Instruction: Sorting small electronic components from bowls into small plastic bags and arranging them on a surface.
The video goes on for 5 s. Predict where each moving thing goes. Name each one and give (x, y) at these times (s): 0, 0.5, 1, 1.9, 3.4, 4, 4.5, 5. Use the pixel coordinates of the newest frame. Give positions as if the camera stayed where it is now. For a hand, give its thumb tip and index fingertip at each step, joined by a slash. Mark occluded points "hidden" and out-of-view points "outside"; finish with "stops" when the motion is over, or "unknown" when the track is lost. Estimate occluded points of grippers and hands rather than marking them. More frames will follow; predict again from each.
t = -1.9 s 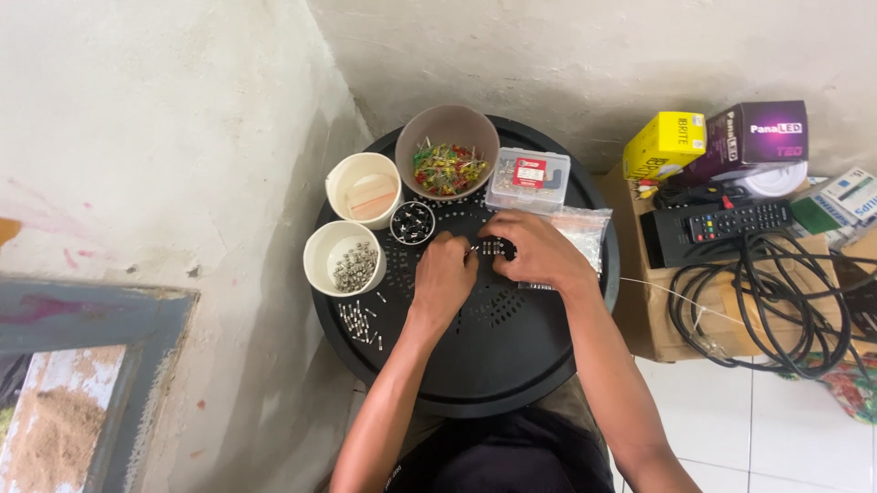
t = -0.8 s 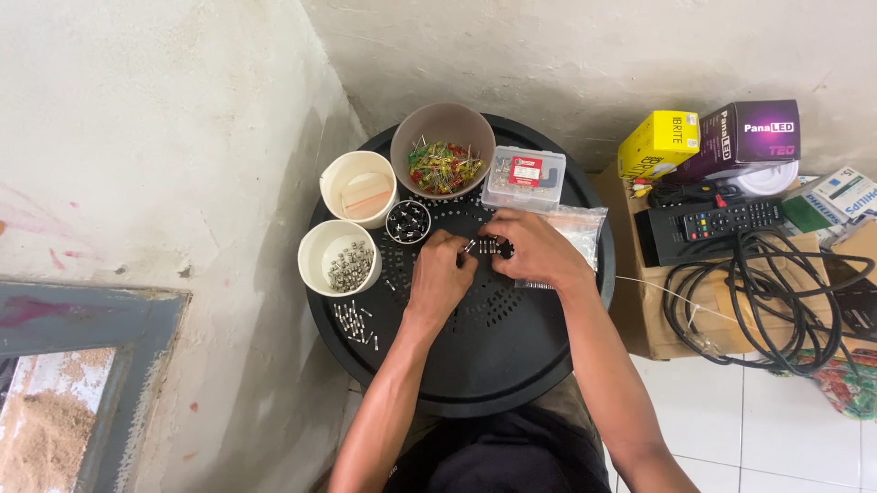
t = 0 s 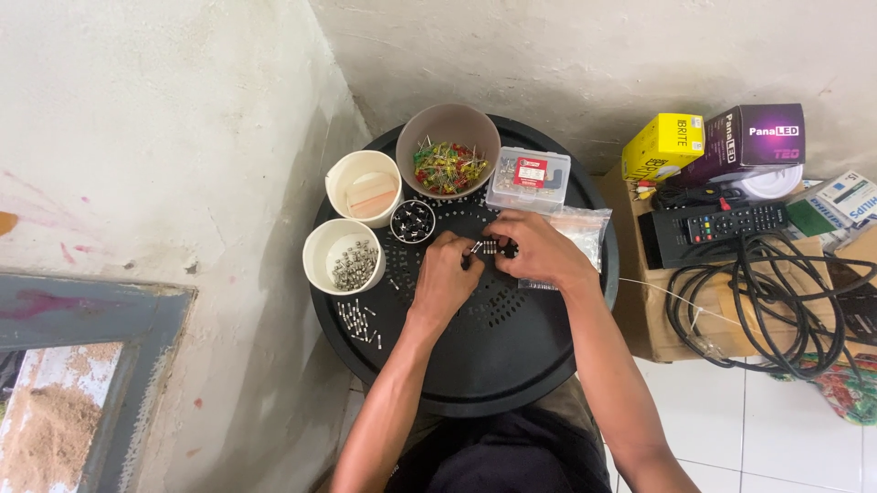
left hand: (472, 260)/(474, 248) (474, 259)/(475, 250) (475, 259)/(477, 250) (479, 261)/(479, 249) (483, 262)/(478, 250) (482, 262)/(477, 250) (482, 264)/(477, 250) (429, 289)/(437, 273)

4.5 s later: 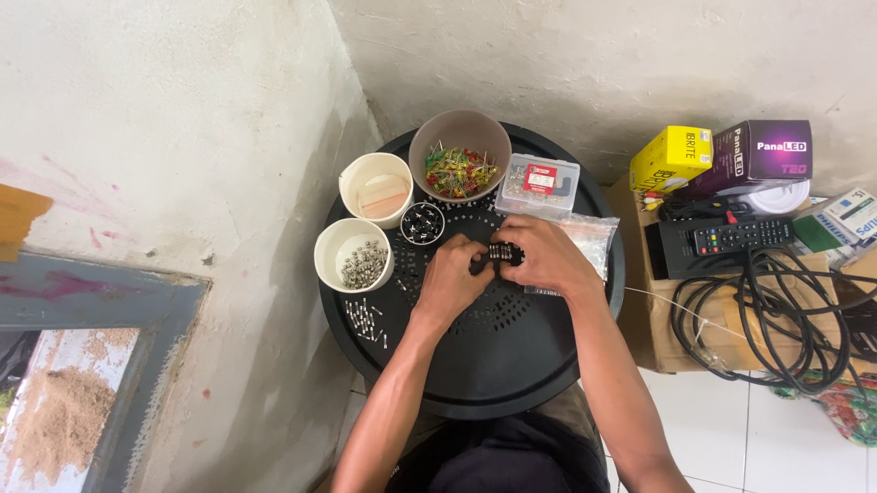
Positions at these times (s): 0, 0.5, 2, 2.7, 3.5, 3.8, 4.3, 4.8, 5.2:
small glass fuse with metal caps: hidden hidden (388, 337) (477, 247) (479, 249) stops
left hand: (489, 268)/(484, 254) (436, 290)/(444, 275) (387, 344)/(387, 337) (475, 256)/(477, 249) (480, 254)/(484, 246) (481, 261)/(484, 245) (474, 263)/(488, 243) (476, 261)/(486, 240) (482, 263)/(491, 245)
right hand: (503, 267)/(497, 244) (502, 269)/(495, 243) (506, 281)/(508, 259) (505, 264)/(509, 250) stops

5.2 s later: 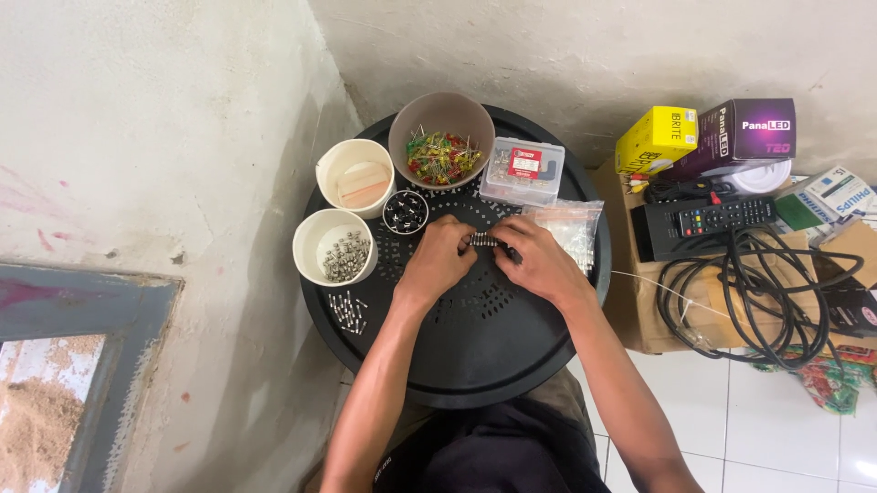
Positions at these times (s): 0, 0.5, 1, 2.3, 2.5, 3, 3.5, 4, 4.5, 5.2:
left hand: (467, 252)/(475, 233) (475, 251)/(477, 235) (480, 251)/(481, 233) (476, 256)/(478, 235) (477, 256)/(478, 236) (477, 256)/(478, 236) (477, 255)/(477, 235) (380, 327)/(374, 310) (365, 336)/(362, 325) (377, 331)/(377, 325)

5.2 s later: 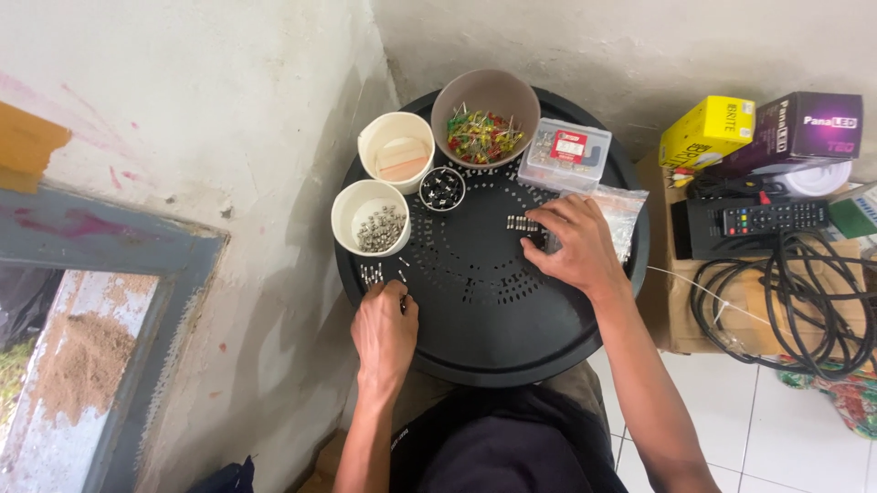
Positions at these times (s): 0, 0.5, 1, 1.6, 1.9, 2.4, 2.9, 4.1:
small glass fuse with metal caps: (404, 301) (453, 260) (503, 218) (508, 217) stops
left hand: (406, 302)/(406, 297) (478, 251)/(482, 253) (504, 215)/(508, 213) (506, 234)/(512, 206) (505, 234)/(510, 210) stops

